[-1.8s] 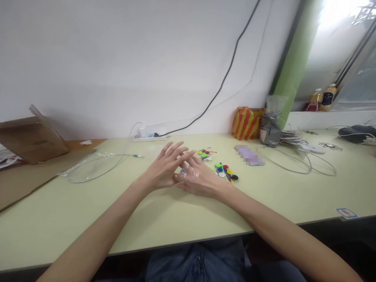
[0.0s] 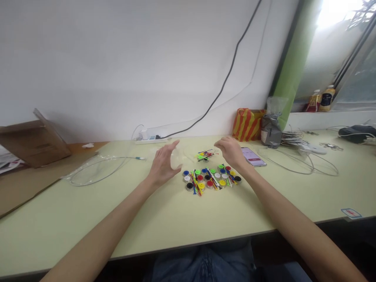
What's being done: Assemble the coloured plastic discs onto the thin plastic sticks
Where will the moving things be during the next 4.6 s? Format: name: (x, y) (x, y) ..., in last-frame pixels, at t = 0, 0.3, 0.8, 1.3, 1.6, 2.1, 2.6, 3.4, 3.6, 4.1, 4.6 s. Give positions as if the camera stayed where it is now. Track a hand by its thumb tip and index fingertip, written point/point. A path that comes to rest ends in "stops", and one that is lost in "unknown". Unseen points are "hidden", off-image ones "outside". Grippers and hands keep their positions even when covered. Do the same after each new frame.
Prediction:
white disc on white stick: (207, 150) (195, 153) (176, 165) hidden hidden hidden (169, 170) hidden hidden hidden hidden
black disc on black stick: (204, 158) (204, 158) (204, 158) (204, 158) (204, 158) (206, 157) (206, 148) (185, 162) (181, 169) stops
left hand: (179, 165)/(179, 142) (182, 167)/(182, 142) (183, 164)/(176, 140) (179, 161)/(164, 139) (179, 162)/(165, 140) (177, 162)/(162, 143) (174, 156)/(162, 143) (187, 174)/(181, 145) (186, 172)/(181, 145) (183, 172)/(178, 147) (183, 173)/(178, 149)
right hand: (218, 145)/(214, 149) (215, 146)/(206, 149) (206, 150)/(205, 136) (214, 158)/(211, 156) (212, 157)/(211, 158) (214, 156)/(213, 158) (217, 144)/(214, 148) (195, 155)/(190, 159) (205, 152)/(193, 150) (210, 158)/(209, 159) (211, 157)/(210, 160)

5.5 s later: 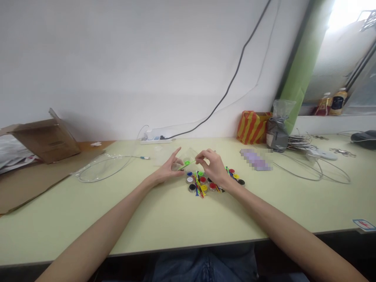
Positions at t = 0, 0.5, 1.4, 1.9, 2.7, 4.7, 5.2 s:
clear plastic bag: (186, 160) (182, 159) (181, 160) (184, 165) (177, 162) (171, 165) (170, 167)
black disc on black stick: (181, 167) (180, 166) (181, 166) (180, 164) (179, 160) (174, 167) (174, 162)
green disc on green stick: (187, 163) hidden hidden hidden hidden (171, 171) (170, 172)
red disc on red stick: (213, 158) (213, 158) (204, 153) (187, 168) hidden hidden hidden
yellow disc on yellow stick: (206, 158) (206, 158) (206, 158) hidden hidden (174, 141) (169, 162)
left hand: (185, 173)/(180, 148) (183, 169)/(178, 147) (184, 170)/(179, 147) (185, 175)/(184, 150) (182, 164)/(179, 143) (171, 169)/(180, 155) (172, 166)/(179, 157)
right hand: (200, 159)/(196, 162) (217, 158)/(214, 158) (213, 146)/(211, 146) (194, 160)/(195, 163) (196, 165)/(190, 167) (181, 129)/(176, 135) (168, 158)/(170, 159)

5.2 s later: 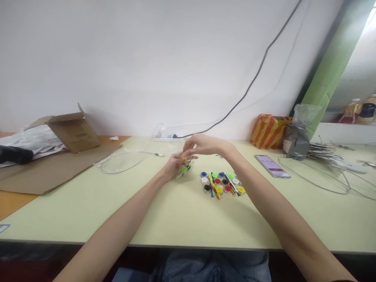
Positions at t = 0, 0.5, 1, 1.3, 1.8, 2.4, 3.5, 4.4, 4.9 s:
clear plastic bag: (184, 164) (186, 152) (188, 148) (191, 152) (193, 154) (197, 157) (197, 156) (197, 154) (205, 161)
black disc on black stick: (189, 159) (189, 155) (189, 150) (192, 153) (193, 155) (197, 159) hidden hidden hidden
green disc on green stick: (184, 169) (184, 155) (183, 152) (186, 156) (188, 159) (193, 163) (193, 160) (193, 157) (198, 172)
yellow disc on yellow stick: (185, 159) (186, 147) (187, 144) (191, 148) (193, 152) (201, 156) (199, 154) hidden hidden
blue disc on blue stick: (221, 156) (221, 156) (221, 156) (221, 156) (219, 140) (202, 143) (206, 155) (200, 151) (210, 161)
left hand: (186, 164)/(193, 155) (187, 149)/(189, 144) (196, 156)/(193, 156) (200, 161)/(196, 159) (202, 165)/(197, 155) (207, 172)/(202, 156) (206, 168)/(201, 153) (203, 160)/(200, 150) (211, 161)/(208, 154)
right hand: (185, 155)/(186, 156) (191, 137)/(186, 141) (215, 137)/(209, 132) (228, 154)/(224, 153) (223, 138)/(223, 140) (206, 133)/(202, 137) (203, 144)/(204, 143) (204, 128)/(203, 125) (215, 152)/(214, 145)

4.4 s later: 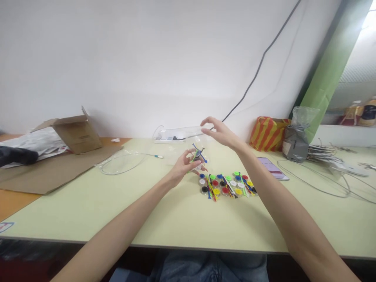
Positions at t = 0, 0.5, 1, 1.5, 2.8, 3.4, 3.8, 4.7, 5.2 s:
clear plastic bag: (196, 157) (204, 164) (205, 171) (207, 177) (208, 177) (209, 178) (219, 165) (228, 142) (233, 159)
green disc on green stick: (193, 159) (196, 174) (196, 179) (197, 183) (199, 181) (199, 184) (210, 171) (224, 144) (229, 159)
blue disc on blue stick: (199, 154) (208, 164) (203, 171) (205, 172) (205, 179) (207, 175) (218, 166) (229, 140) hidden
left hand: (202, 162)/(200, 153) (210, 163)/(207, 157) (199, 151)/(198, 162) (196, 154)/(195, 156) (204, 158)/(200, 149) (197, 151)/(196, 146) (209, 160)/(204, 147) (201, 160)/(200, 150) (190, 162)/(196, 153)
right hand: (203, 131)/(202, 128) (213, 155)/(214, 148) (212, 156)/(211, 163) (217, 158)/(215, 160) (209, 157)/(210, 170) (213, 153)/(210, 164) (228, 146)/(222, 155) (228, 146)/(227, 148) (234, 159)/(239, 158)

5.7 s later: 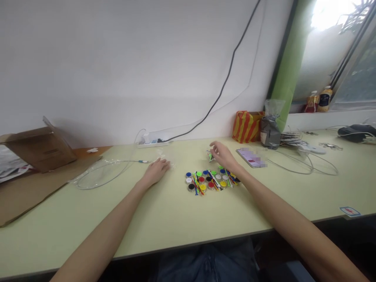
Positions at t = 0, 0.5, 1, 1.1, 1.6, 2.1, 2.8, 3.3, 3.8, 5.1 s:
thin blue plastic stick: (195, 186) (195, 186) (195, 186) (195, 186) (195, 186) hidden hidden (197, 160) (192, 162) (188, 171)
left hand: (169, 166)/(170, 164) (171, 164)/(178, 160) (188, 173)/(193, 173) (188, 174)/(193, 174) (187, 174)/(195, 172) (187, 173)/(196, 164) (186, 176)/(195, 161) (189, 169)/(193, 167) (185, 166)/(185, 171) (181, 173)/(186, 174)
right hand: (212, 151)/(210, 148) (192, 173)/(191, 176) (195, 174)/(192, 176) (195, 175)/(192, 177) (198, 194)/(198, 197) (200, 194)/(198, 198) (199, 186)/(197, 189) (200, 152)/(203, 154) (198, 155)/(198, 158) (197, 168)/(195, 174)

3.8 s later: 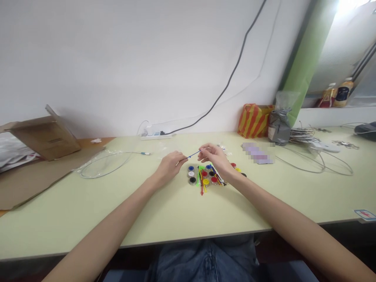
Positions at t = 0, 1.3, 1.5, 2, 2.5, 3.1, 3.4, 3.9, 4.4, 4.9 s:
thin blue plastic stick: (194, 154) (191, 164) (191, 165) (191, 166) (191, 166) (191, 166) (191, 167) (192, 165) (190, 162) (195, 161)
left hand: (187, 159)/(188, 164) (183, 165)/(189, 167) (183, 166)/(189, 168) (183, 167)/(191, 168) (183, 167)/(190, 169) (183, 168)/(187, 172) (185, 169)/(183, 175) (182, 166)/(187, 170) (183, 165)/(190, 165) (193, 172)/(198, 170)
right hand: (201, 148)/(201, 151) (199, 161)/(197, 167) (201, 162)/(198, 168) (202, 164)/(198, 169) (202, 163)/(196, 169) (202, 163)/(198, 168) (201, 164)/(200, 169) (202, 162)/(199, 166) (203, 160)/(195, 161) (206, 163)/(199, 167)

